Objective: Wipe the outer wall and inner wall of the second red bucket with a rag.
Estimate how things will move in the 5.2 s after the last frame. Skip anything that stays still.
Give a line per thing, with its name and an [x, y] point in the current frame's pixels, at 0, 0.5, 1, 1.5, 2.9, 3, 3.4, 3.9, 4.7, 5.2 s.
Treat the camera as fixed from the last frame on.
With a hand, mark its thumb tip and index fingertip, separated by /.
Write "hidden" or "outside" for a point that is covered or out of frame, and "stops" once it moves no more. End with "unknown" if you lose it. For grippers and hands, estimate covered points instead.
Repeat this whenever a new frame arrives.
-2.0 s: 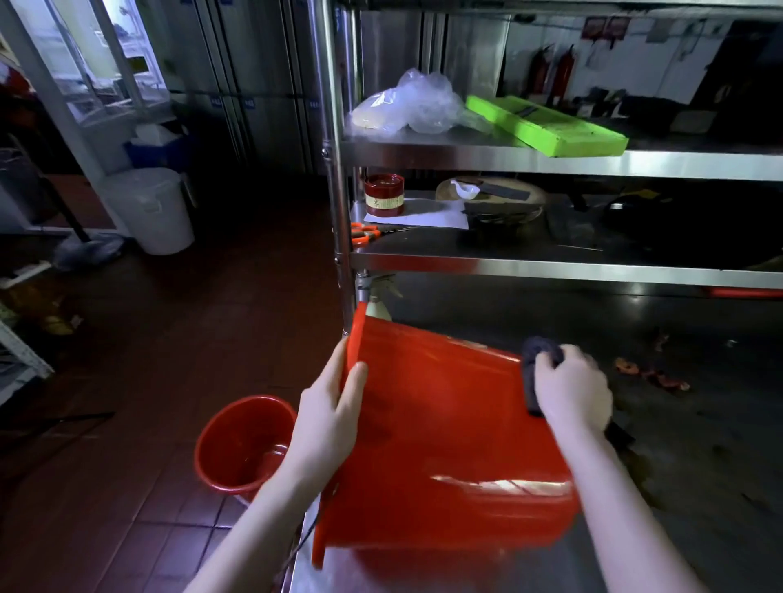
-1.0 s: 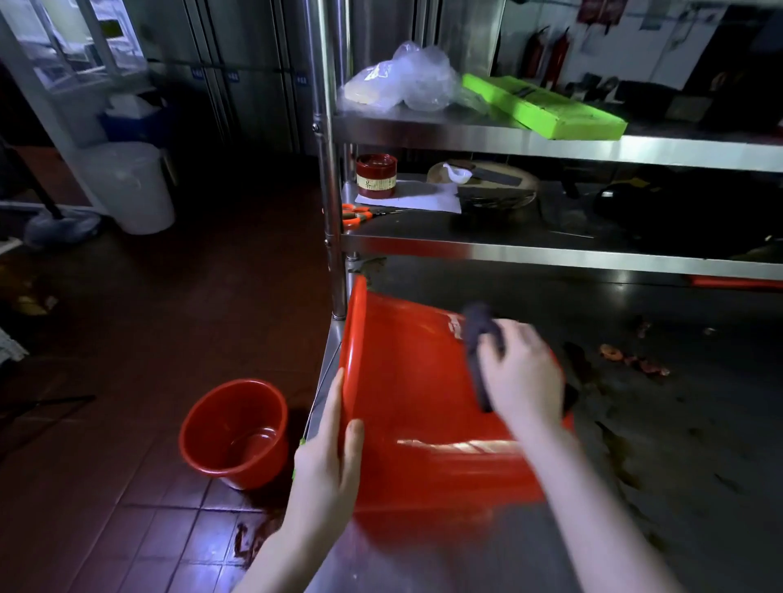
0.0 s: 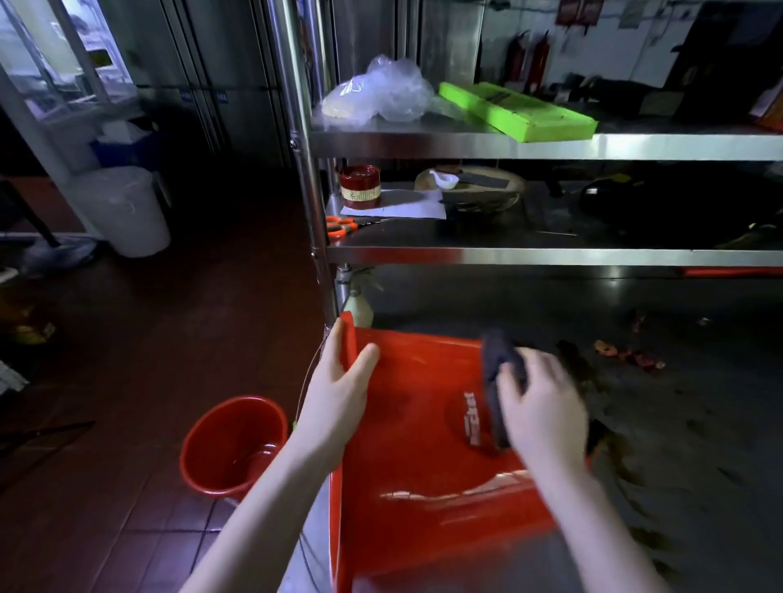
large red bucket with wire handle: [447, 443] [436, 399] [433, 400] [433, 424] [423, 421] [418, 421] [425, 422] [427, 434] [439, 469] [415, 439]
dark gray rag: [508, 385] [477, 370] [438, 361] [382, 346] [443, 361] [459, 403] [500, 353] [495, 344] [385, 407] [401, 407]
left hand: [375, 340]/[353, 304] [343, 399]/[335, 348] [346, 399]/[338, 352] [337, 435]/[319, 375] [361, 350]/[348, 300] [363, 346]/[351, 300] [364, 344]/[350, 299] [343, 410]/[335, 359] [346, 320]/[357, 327] [349, 356]/[331, 309]
right hand: [510, 366]/[514, 359] [476, 358]/[479, 343] [435, 342]/[437, 327] [364, 325]/[370, 317] [439, 353]/[435, 334] [456, 411]/[449, 375] [501, 346]/[498, 331] [486, 320]/[486, 331] [367, 404]/[368, 368] [393, 422]/[386, 385]

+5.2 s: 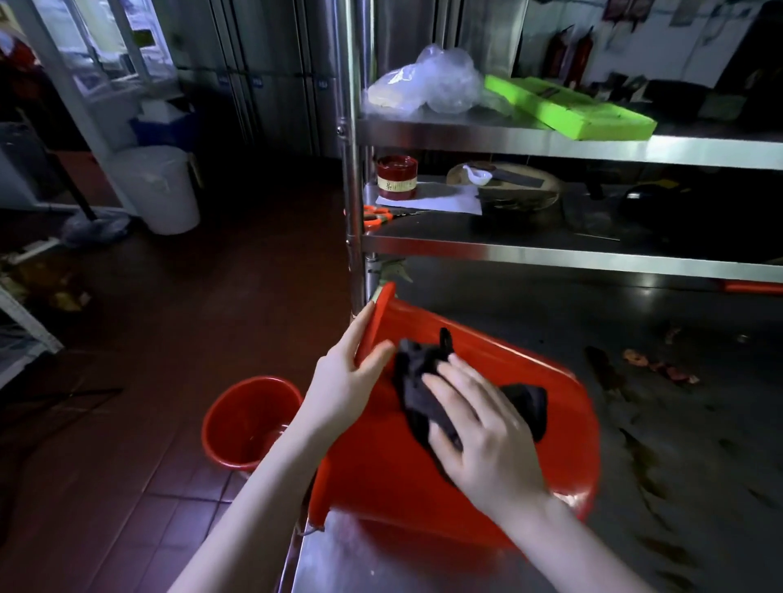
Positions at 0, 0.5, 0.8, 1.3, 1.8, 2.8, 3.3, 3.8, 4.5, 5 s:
large red bucket with wire handle: [453, 430] [453, 421] [455, 418] [462, 439] [460, 484] [444, 422] [451, 414] [459, 420] [464, 476] [475, 462]
dark gray rag: [440, 397] [493, 404] [546, 357] [562, 358] [407, 400] [471, 325] [531, 349] [576, 389] [420, 419] [441, 315]
left hand: [391, 343]/[375, 296] [403, 355]/[378, 289] [406, 344]/[382, 282] [398, 408]/[369, 326] [394, 301]/[418, 351] [378, 378]/[366, 308] [380, 362]/[368, 299] [380, 392]/[370, 323] [395, 310]/[372, 281] [376, 379]/[388, 342]
right hand: [432, 411]/[426, 375] [490, 415]/[480, 378] [550, 340]/[548, 332] [563, 339]/[557, 346] [396, 411]/[388, 367] [471, 301]/[470, 302] [534, 326]/[532, 331] [590, 375]/[587, 369] [400, 422]/[404, 382] [444, 289]/[444, 295]

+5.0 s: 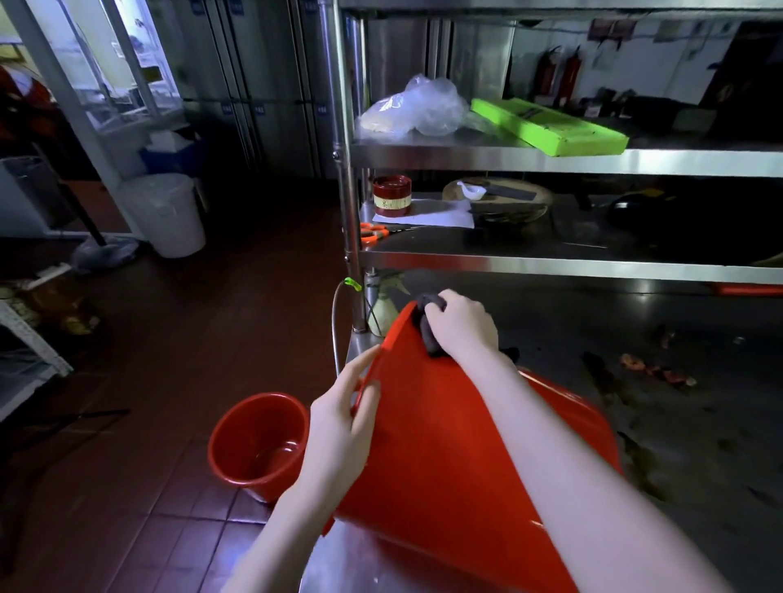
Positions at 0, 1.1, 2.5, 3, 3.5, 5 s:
large red bucket with wire handle: [465, 459] [470, 436] [482, 478] [450, 448] [451, 434] [473, 446]
dark gray rag: [433, 323] [551, 381] [435, 359] [457, 380] [537, 411] [436, 414]
left hand: [371, 383]/[381, 348] [412, 368]/[404, 322] [413, 349]/[413, 334] [376, 369]/[370, 320] [385, 348]/[385, 303] [401, 356]/[398, 318]
right hand: [434, 299]/[436, 304] [554, 368]/[551, 362] [432, 335]/[430, 329] [456, 373]/[450, 353] [538, 402]/[532, 382] [420, 415]/[416, 381]

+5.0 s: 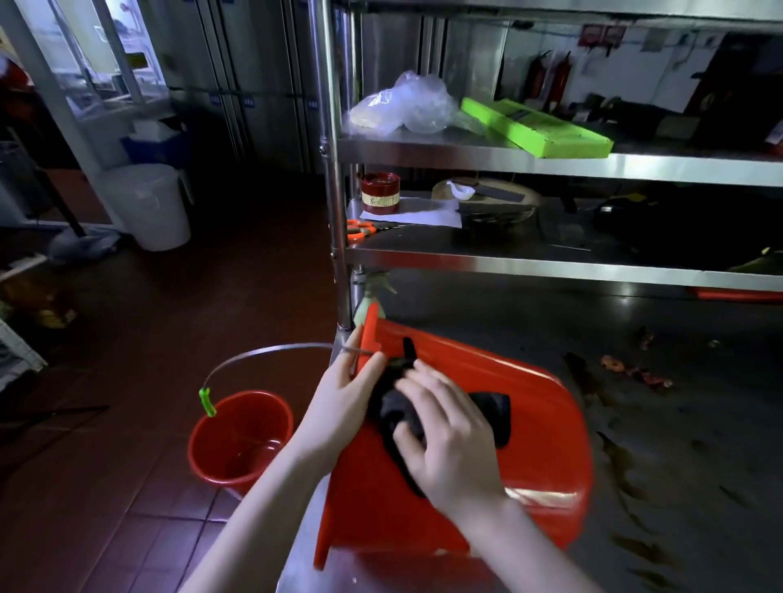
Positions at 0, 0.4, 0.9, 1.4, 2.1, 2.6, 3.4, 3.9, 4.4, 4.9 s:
large red bucket with wire handle: [453, 446] [427, 428] [429, 427] [442, 439] [442, 456] [454, 458] [459, 459] [462, 465] [452, 495] [449, 462]
dark gray rag: [416, 413] [414, 325] [486, 347] [508, 354] [388, 409] [387, 457] [378, 463] [380, 467] [369, 486] [376, 434]
left hand: [383, 355]/[380, 316] [353, 357]/[344, 320] [369, 386]/[349, 325] [363, 432]/[341, 360] [298, 444]/[270, 482] [331, 353]/[358, 384] [330, 356]/[358, 388] [328, 371]/[359, 394] [331, 326]/[359, 367] [332, 360]/[347, 350]
right hand: [400, 414]/[398, 380] [414, 301]/[415, 305] [490, 326]/[489, 331] [504, 336]/[501, 344] [384, 440]/[365, 359] [338, 440]/[346, 405] [341, 439]/[341, 425] [346, 437]/[339, 426] [337, 451]/[339, 440] [344, 395]/[346, 387]

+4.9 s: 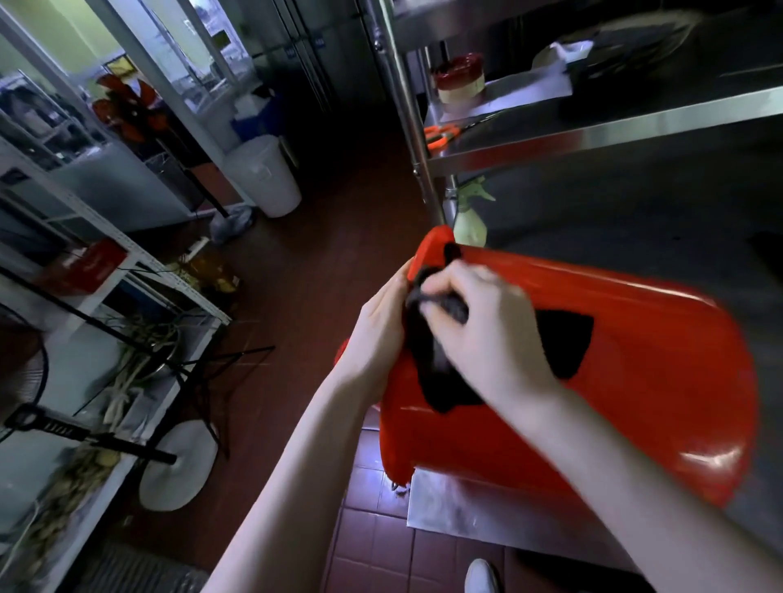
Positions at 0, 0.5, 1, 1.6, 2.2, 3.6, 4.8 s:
large red bucket with wire handle: [565, 369] [571, 358] [577, 349] [585, 361] [586, 365] [587, 389] [578, 382]
dark gray rag: [471, 342] [475, 342] [490, 312] [493, 315] [490, 330] [496, 370] [485, 388]
left hand: [414, 272]/[432, 261] [408, 281]/[427, 259] [420, 277]/[431, 272] [438, 281]/[466, 285] [434, 304]/[458, 297] [429, 248]/[432, 234] [418, 292]/[439, 265]
right hand: [430, 305]/[432, 297] [438, 314]/[436, 305] [449, 279]/[452, 258] [463, 268]/[456, 263] [455, 294]/[451, 283] [445, 336]/[446, 310] [442, 357]/[429, 342]

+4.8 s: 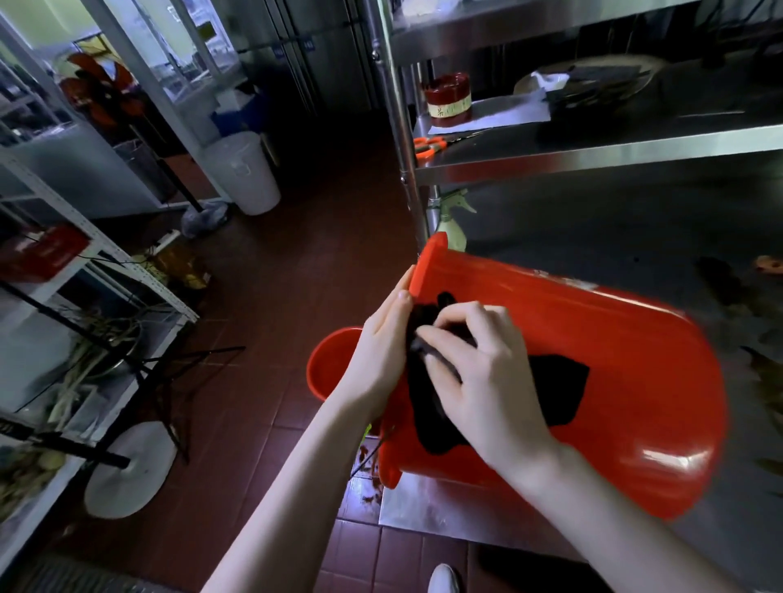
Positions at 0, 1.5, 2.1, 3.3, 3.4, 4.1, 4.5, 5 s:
large red bucket with wire handle: [551, 379] [561, 371] [542, 370] [508, 405] [525, 396] [463, 270] [474, 276] [477, 271]
dark gray rag: [467, 381] [485, 313] [468, 356] [497, 352] [526, 355] [580, 189] [554, 262] [650, 129]
left hand: [406, 290]/[427, 266] [458, 281]/[466, 312] [420, 269]/[446, 256] [425, 247]/[418, 244] [437, 257]/[425, 243] [452, 316]/[421, 289] [410, 127]/[385, 103] [452, 57]/[457, 51]
right hand: [429, 351]/[416, 337] [453, 252]/[449, 243] [433, 309]/[426, 298] [453, 367]/[457, 281] [494, 372]/[486, 295] [571, 189]/[565, 135] [547, 270]/[537, 218] [645, 134]/[654, 46]

